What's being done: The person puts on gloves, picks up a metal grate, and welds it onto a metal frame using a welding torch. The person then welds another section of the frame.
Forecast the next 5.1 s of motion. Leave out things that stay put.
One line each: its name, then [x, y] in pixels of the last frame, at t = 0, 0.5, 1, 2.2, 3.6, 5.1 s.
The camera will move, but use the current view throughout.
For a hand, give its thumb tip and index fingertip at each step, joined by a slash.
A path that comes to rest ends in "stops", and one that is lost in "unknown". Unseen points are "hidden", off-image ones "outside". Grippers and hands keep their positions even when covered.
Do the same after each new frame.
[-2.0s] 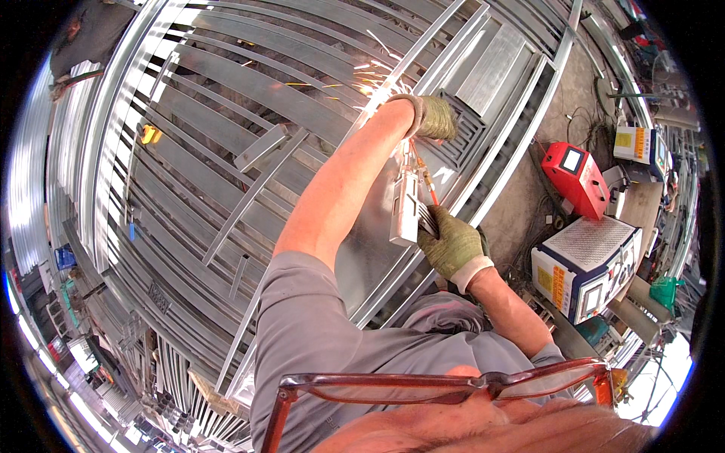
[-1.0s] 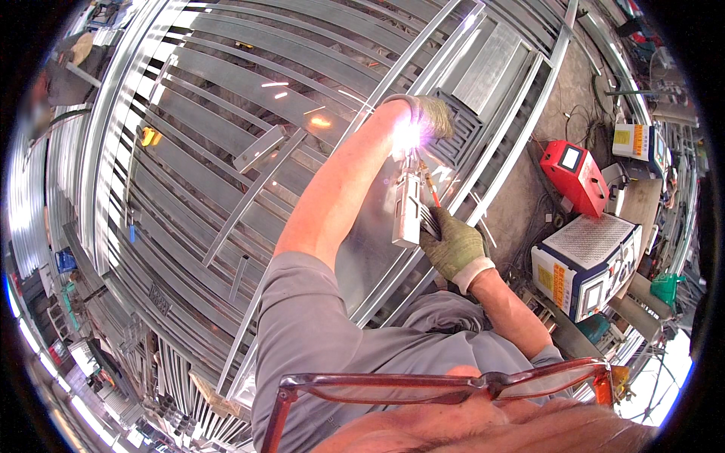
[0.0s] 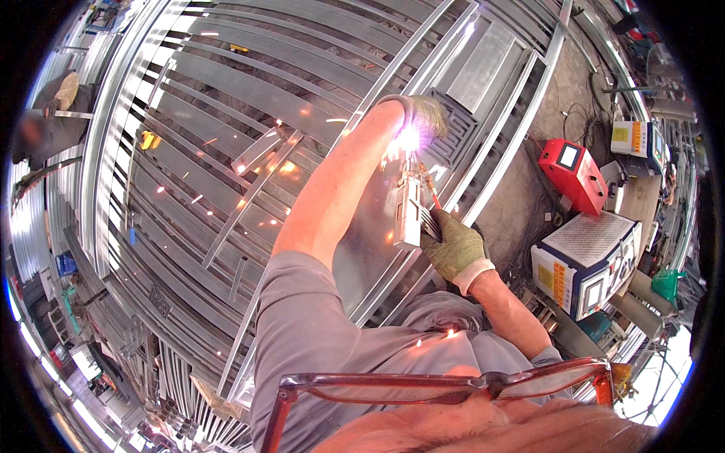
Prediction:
silver welding torch: [409, 210] [411, 211] [413, 214] [417, 218] [423, 223] [427, 228]
right hand: [419, 233]/[432, 217] [422, 236]/[434, 216] [423, 237]/[435, 220] [430, 243]/[440, 224] [436, 247]/[445, 231] [437, 254]/[449, 229]

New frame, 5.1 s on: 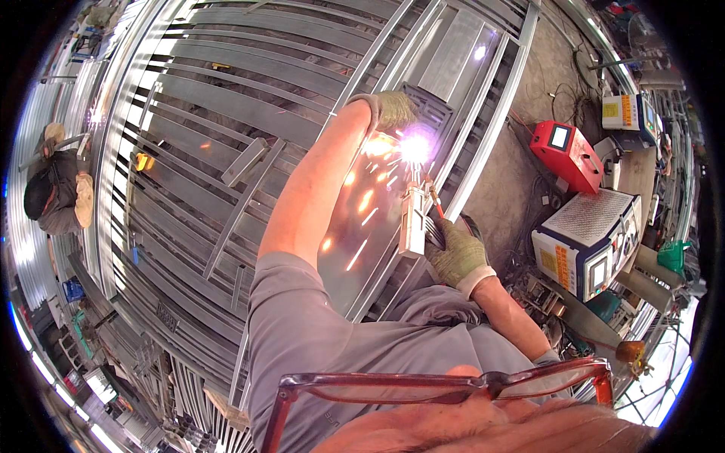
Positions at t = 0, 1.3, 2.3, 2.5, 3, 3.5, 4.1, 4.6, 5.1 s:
silver welding torch: [413, 220] [419, 224] [422, 225] [423, 226] [424, 227] [422, 240] [453, 230] [541, 142] [541, 118]
short wide rectangular metal tube: [452, 55] [452, 55] [452, 55] [452, 55] [452, 55] [452, 55] [452, 55] [462, 51] [462, 44]
left hand: [416, 135]/[415, 129] [424, 132]/[421, 128] [417, 133]/[419, 128] [419, 133]/[420, 128] [419, 132]/[421, 126] [421, 126]/[419, 124] [405, 108]/[393, 91] [454, 95]/[427, 64] [454, 78]/[430, 51]
right hand: [424, 244]/[436, 220] [428, 247]/[441, 226] [431, 247]/[444, 234] [431, 248]/[444, 233] [432, 249]/[445, 236] [431, 267]/[441, 241] [468, 254]/[464, 225] [549, 178]/[541, 141] [550, 139]/[542, 118]

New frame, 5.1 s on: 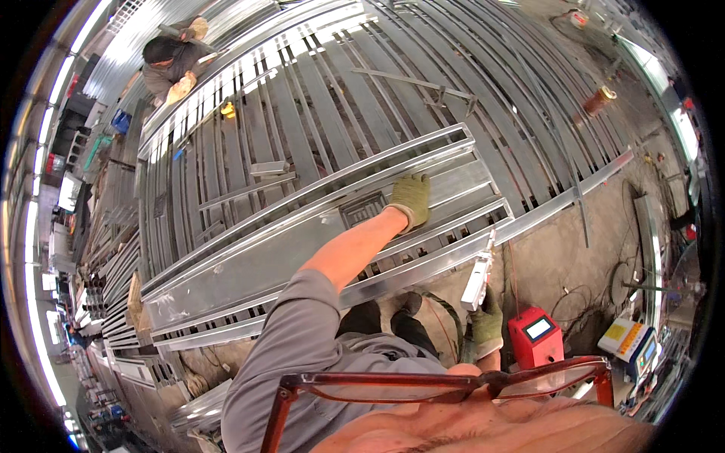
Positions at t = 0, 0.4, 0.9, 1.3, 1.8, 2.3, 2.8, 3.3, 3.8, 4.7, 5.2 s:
silver welding torch: [478, 280] [510, 277] [513, 259] [517, 220] [443, 219] [430, 213] [437, 208] [429, 209] stops
short wide rectangular metal tube: [453, 185] [406, 126] [376, 111] [369, 118] stops
left hand: [428, 208]/[424, 177] [387, 160]/[373, 133] [362, 131]/[353, 116] [368, 177]/[355, 159] [381, 237]/[365, 210] [379, 239]/[364, 210] [379, 238]/[370, 207] stops
right hand: [471, 301]/[483, 281] [498, 300]/[515, 277] [491, 275]/[511, 255] [496, 241]/[503, 234] [444, 234]/[444, 236] [430, 223]/[426, 231] [436, 217]/[431, 218] [429, 217]/[422, 231] stops

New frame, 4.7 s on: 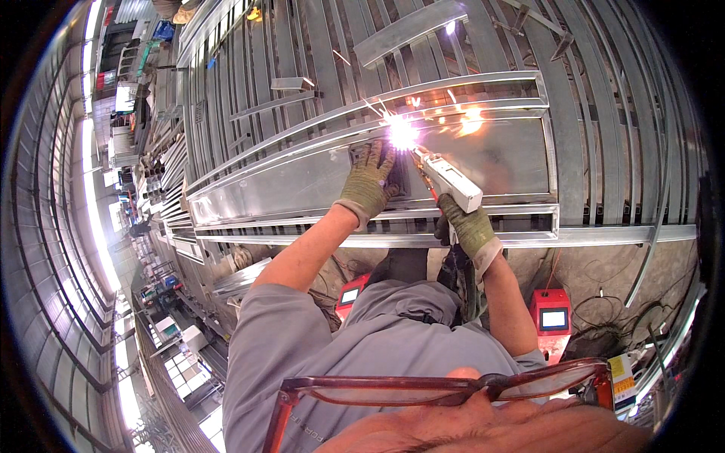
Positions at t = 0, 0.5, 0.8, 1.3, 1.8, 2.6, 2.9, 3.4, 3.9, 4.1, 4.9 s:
silver welding torch: [451, 182] [452, 184] [451, 185] [451, 187] [452, 189] [452, 193] [452, 194] [453, 196] [453, 199] stops
right hand: [439, 198]/[439, 199] [440, 198]/[439, 205] [440, 202]/[441, 206] [440, 204]/[442, 208] [441, 200]/[441, 206] [441, 205]/[441, 218] [442, 205]/[443, 216] [442, 208]/[443, 225] [441, 214]/[442, 220] stops

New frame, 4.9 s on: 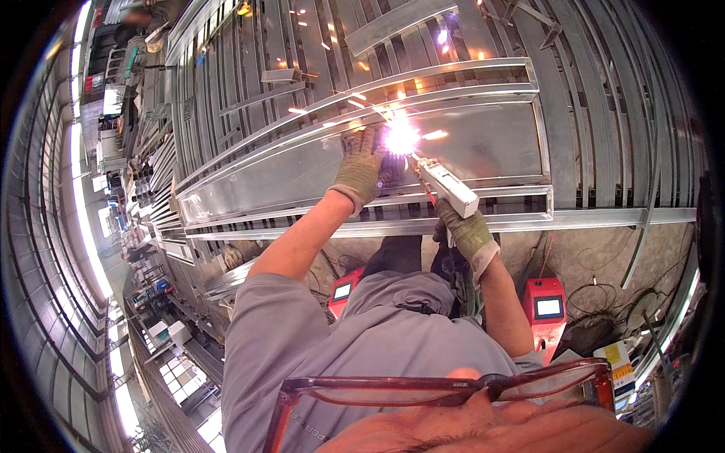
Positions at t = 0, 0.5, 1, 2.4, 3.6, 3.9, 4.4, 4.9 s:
silver welding torch: [449, 187] [449, 188] [450, 191] [450, 197] [451, 202] stops
right hand: [438, 202]/[437, 207] [438, 205]/[437, 210] [438, 207]/[437, 209] [437, 214]/[439, 217] [437, 218]/[440, 216] stops

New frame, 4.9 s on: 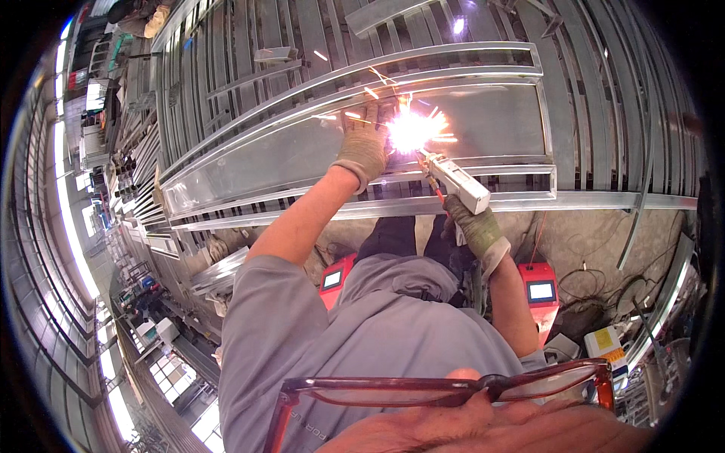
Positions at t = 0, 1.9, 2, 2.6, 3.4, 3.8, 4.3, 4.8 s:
silver welding torch: [460, 183] [467, 184] [467, 184] [470, 177] [471, 167] [472, 164] [482, 206] [467, 219]
left hand: [393, 143]/[390, 107] [392, 146]/[389, 110] [394, 149]/[388, 110] [389, 143]/[389, 112] [390, 145]/[388, 113] [397, 147]/[385, 108] [390, 152]/[387, 114] [370, 169]/[364, 142]
right hand: [446, 198]/[446, 198] [457, 197]/[459, 201] [458, 197]/[459, 201] [463, 189]/[465, 202] [468, 179]/[472, 198] [468, 179]/[475, 195] [472, 228]/[475, 218] [456, 240]/[455, 233]

